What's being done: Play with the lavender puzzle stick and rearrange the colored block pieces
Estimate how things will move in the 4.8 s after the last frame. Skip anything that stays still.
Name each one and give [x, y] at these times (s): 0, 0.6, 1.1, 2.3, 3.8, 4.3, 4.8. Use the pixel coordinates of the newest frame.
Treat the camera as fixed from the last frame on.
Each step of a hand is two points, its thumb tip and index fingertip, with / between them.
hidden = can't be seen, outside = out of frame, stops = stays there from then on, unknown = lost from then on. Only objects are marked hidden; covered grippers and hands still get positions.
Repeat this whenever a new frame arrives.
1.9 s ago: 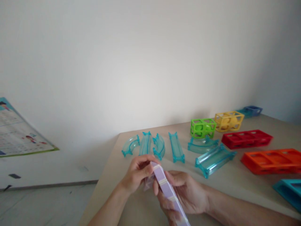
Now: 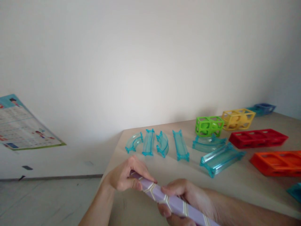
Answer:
lavender snake puzzle stick: [173, 203] [172, 184] [177, 181] [172, 182] [172, 182] [168, 184] [165, 175]
left hand: [146, 186]/[156, 183] [151, 166]/[163, 165] [161, 165]/[163, 160] [158, 158]/[160, 160] [165, 158]/[159, 163] [163, 158]/[163, 157] [157, 152]/[158, 153]
right hand: [160, 186]/[165, 212] [164, 167]/[162, 191] [167, 160]/[163, 175] [165, 168]/[159, 183] [164, 165]/[171, 180] [164, 166]/[161, 169] [159, 172]/[159, 180]

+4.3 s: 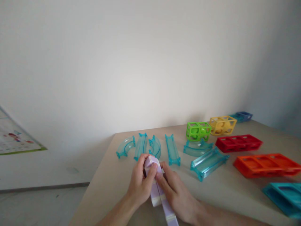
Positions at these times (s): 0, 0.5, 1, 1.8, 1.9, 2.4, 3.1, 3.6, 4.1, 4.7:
lavender snake puzzle stick: [160, 190] [157, 181] [152, 179] [155, 174] [155, 172] [149, 172] [159, 175] [182, 152] [169, 158] [170, 161]
left hand: [155, 164]/[155, 162] [150, 157]/[150, 158] [138, 150]/[140, 153] [141, 151]/[144, 157] [138, 150]/[141, 154] [138, 154]/[144, 143] [130, 152]/[139, 150] [147, 157]/[149, 154] [156, 164]/[173, 183] [162, 168]/[179, 171]
right hand: [157, 172]/[154, 174] [151, 178]/[151, 187] [151, 184]/[153, 196] [161, 164]/[155, 178] [160, 169]/[156, 181] [162, 195]/[157, 202] [164, 173]/[168, 199] [169, 155]/[166, 162] [170, 153]/[164, 158] [179, 146]/[168, 163]

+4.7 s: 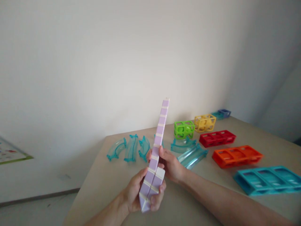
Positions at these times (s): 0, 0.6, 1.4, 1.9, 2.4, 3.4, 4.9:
lavender snake puzzle stick: [155, 160] [159, 164] [154, 155] [153, 159] [149, 159] [155, 150] [152, 153]
left hand: [148, 166]/[163, 168] [157, 167]/[172, 197] [148, 161]/[166, 171] [148, 163]/[168, 173] [152, 169]/[171, 188] [146, 159]/[147, 161] [143, 168]/[146, 155]
right hand: [161, 146]/[152, 161] [156, 147]/[154, 166] [159, 150]/[149, 151] [158, 152]/[147, 152] [153, 155]/[146, 168] [153, 153]/[150, 146] [153, 156]/[150, 152]

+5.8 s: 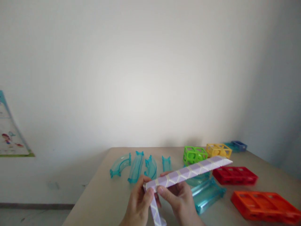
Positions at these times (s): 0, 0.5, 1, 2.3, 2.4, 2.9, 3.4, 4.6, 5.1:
lavender snake puzzle stick: [168, 180] [173, 192] [172, 189] [171, 188] [167, 188] [163, 190] [162, 192] [160, 190] [161, 185]
left hand: [153, 187]/[154, 189] [150, 181]/[152, 193] [146, 175]/[155, 179] [147, 187]/[156, 181] [148, 186]/[157, 186] [149, 190]/[158, 194] [154, 194]/[161, 193] [156, 190]/[158, 199] [157, 190]/[161, 185]
right hand: [159, 187]/[161, 178] [156, 193]/[157, 185] [159, 190]/[158, 181] [161, 191]/[158, 184] [162, 193]/[159, 186] [167, 191]/[160, 184] [166, 177]/[162, 184] [159, 184]/[157, 179] [161, 182]/[160, 176]

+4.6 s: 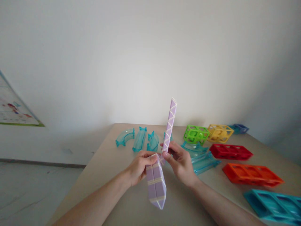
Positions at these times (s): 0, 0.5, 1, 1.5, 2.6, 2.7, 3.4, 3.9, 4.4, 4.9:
lavender snake puzzle stick: [163, 157] [164, 154] [161, 153] [163, 153] [161, 154] [162, 157] [140, 148] [155, 151] [160, 156] [159, 157]
left hand: [160, 157]/[161, 164] [160, 157]/[164, 154] [161, 163]/[163, 160] [159, 158]/[159, 154] [153, 154]/[146, 136] [156, 157]/[152, 142] [150, 149]/[149, 138] [157, 153]/[158, 153] [161, 157]/[164, 153] [160, 156]/[165, 154]
right hand: [163, 152]/[161, 149] [164, 151]/[164, 147] [159, 155]/[159, 149] [156, 156]/[158, 154] [163, 160]/[154, 161] [166, 158]/[154, 164] [172, 151]/[166, 167] [164, 151]/[161, 144] [164, 153]/[162, 150] [164, 153]/[163, 151]

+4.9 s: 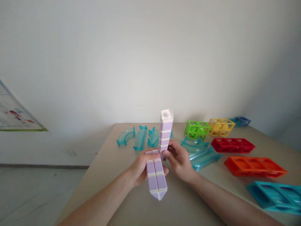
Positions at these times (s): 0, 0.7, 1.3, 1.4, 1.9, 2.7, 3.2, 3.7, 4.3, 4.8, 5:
lavender snake puzzle stick: [160, 154] [170, 153] [165, 149] [164, 150] [160, 151] [158, 162] [151, 160] [148, 150] [146, 146] [146, 157] [147, 156]
left hand: [160, 153]/[165, 151] [153, 149]/[159, 143] [150, 144]/[158, 141] [149, 143]/[159, 142] [151, 144]/[158, 145] [145, 140]/[153, 140] [135, 133]/[144, 132] [157, 151]/[149, 133] [137, 137]/[141, 128] [141, 142]/[159, 153] [141, 146]/[159, 155]
right hand: [164, 151]/[163, 148] [162, 153]/[163, 148] [169, 151]/[167, 146] [167, 152]/[168, 151] [166, 154]/[162, 143] [161, 163]/[155, 145] [156, 168]/[147, 156] [151, 171]/[149, 155] [155, 162]/[154, 155] [169, 149]/[158, 146] [169, 147]/[160, 145]

